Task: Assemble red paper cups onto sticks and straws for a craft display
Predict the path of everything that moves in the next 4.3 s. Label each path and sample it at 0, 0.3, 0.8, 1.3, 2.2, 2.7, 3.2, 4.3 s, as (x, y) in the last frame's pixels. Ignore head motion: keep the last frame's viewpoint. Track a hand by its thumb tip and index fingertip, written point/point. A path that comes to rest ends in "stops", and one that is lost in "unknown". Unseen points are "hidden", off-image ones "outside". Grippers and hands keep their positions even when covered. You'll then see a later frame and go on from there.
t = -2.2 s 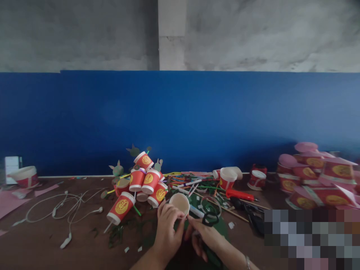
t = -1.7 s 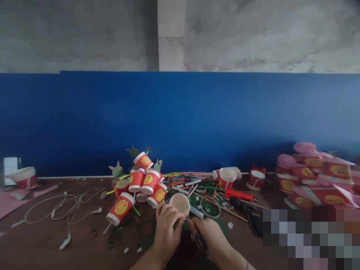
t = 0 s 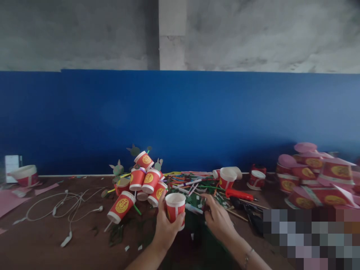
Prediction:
red paper cup: (175, 210) (176, 209) (176, 208) (177, 205) (176, 208) (169, 201) hidden (170, 203)
black-handled scissors: (204, 210) (197, 218) (194, 223) (198, 223) stops
long wooden stick: (228, 210) (228, 210) (228, 210) (228, 210) (225, 204) (203, 238) (204, 239) (224, 230)
left hand: (180, 212)/(166, 192) (181, 212)/(170, 193) (178, 210)/(171, 193) (183, 213)/(173, 194) (180, 211)/(173, 195) (174, 206)/(164, 193) unknown
right hand: (208, 213)/(199, 197) (205, 221)/(194, 206) (204, 232)/(189, 215) (219, 208)/(212, 199) (221, 204)/(216, 199) (209, 249)/(220, 269) (204, 244)/(215, 264) (207, 221)/(198, 219)

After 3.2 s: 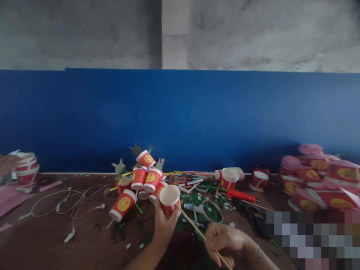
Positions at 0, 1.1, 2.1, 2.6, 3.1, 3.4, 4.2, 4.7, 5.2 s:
red paper cup: hidden (172, 202) (186, 212) (191, 217) (191, 217) (197, 225) (174, 205) (161, 197) (167, 201)
long wooden stick: (206, 239) (227, 231) (218, 199) (211, 206) (207, 205) (203, 219) (177, 196) (175, 200) (185, 201)
right hand: (205, 244)/(216, 265) (208, 221)/(200, 219) (214, 193)/(213, 202) (206, 197)/(208, 207) (207, 194)/(208, 205) (205, 198)/(209, 210) (189, 225)/(193, 243) (197, 215)/(200, 227) (202, 205)/(197, 201)

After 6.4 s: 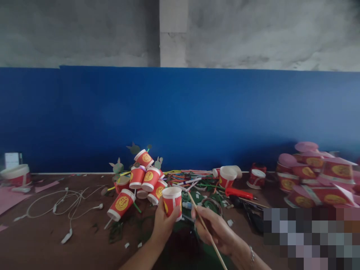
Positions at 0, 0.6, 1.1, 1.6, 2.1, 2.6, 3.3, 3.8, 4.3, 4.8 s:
long wooden stick: (208, 232) (207, 240) (200, 238) (201, 239) (194, 241) stops
left hand: (177, 205)/(173, 196) (184, 212)/(175, 193) (181, 209)/(172, 192) (183, 213)/(173, 192) (183, 214)/(173, 194) (184, 214)/(173, 194) (183, 214)/(173, 193) (183, 214)/(172, 193) (181, 212)/(170, 192) (180, 209)/(168, 193)
right hand: (197, 206)/(193, 219) (193, 214)/(188, 229) (193, 229)/(190, 248) (193, 231)/(193, 254) (189, 238)/(187, 265) (188, 239)/(185, 264) (186, 238)/(183, 262) (185, 237)/(183, 261) (182, 234)/(183, 252) (183, 227)/(178, 242)

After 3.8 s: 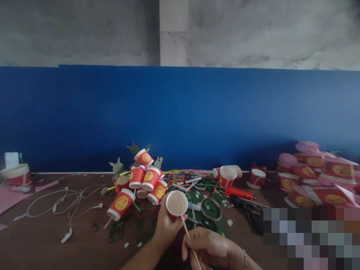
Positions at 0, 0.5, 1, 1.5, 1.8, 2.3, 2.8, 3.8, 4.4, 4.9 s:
red paper cup: (177, 205) (175, 204) (172, 203) (173, 203) (172, 203) (171, 202) (172, 202) (173, 203) (164, 198) (173, 202)
long wooden stick: (191, 241) (190, 242) (191, 242) (192, 242) (191, 241) (191, 241) (189, 241) (190, 242) (199, 257) (168, 240)
left hand: (183, 213)/(172, 193) (181, 211)/(170, 192) (179, 209)/(168, 192) (180, 209)/(169, 193) (179, 208)/(169, 192) (179, 207)/(169, 192) (179, 207)/(170, 191) (180, 210)/(169, 191) (173, 201)/(162, 190) (179, 208)/(167, 191)
right hand: (185, 237)/(183, 260) (182, 234)/(183, 252) (182, 227)/(177, 242) (184, 226)/(178, 245) (185, 224)/(181, 243) (183, 221)/(180, 239) (179, 222)/(180, 239) (185, 230)/(184, 249) (203, 264)/outside (204, 227)/(193, 210)

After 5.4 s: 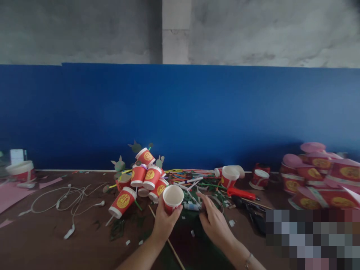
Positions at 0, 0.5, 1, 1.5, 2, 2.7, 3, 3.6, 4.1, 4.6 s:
red paper cup: (173, 200) (178, 202) (181, 206) stops
black-handled scissors: (201, 210) (198, 220) (195, 217) stops
left hand: (180, 204)/(172, 191) (184, 209)/(175, 192) (185, 216)/(177, 196) (184, 216)/(177, 196) (186, 215)/(179, 197) (186, 216)/(179, 197) stops
right hand: (205, 212)/(196, 194) (198, 214)/(189, 198) (196, 221)/(184, 204) (196, 221)/(184, 204) (194, 221)/(184, 204) (195, 222)/(183, 205) stops

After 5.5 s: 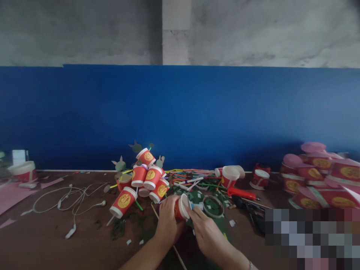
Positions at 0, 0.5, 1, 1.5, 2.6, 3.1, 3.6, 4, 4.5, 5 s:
left hand: (184, 217)/(181, 198) (185, 217)/(181, 198) (185, 217)/(181, 198) (186, 221)/(185, 202) (190, 221)/(179, 197) (189, 219)/(181, 198) stops

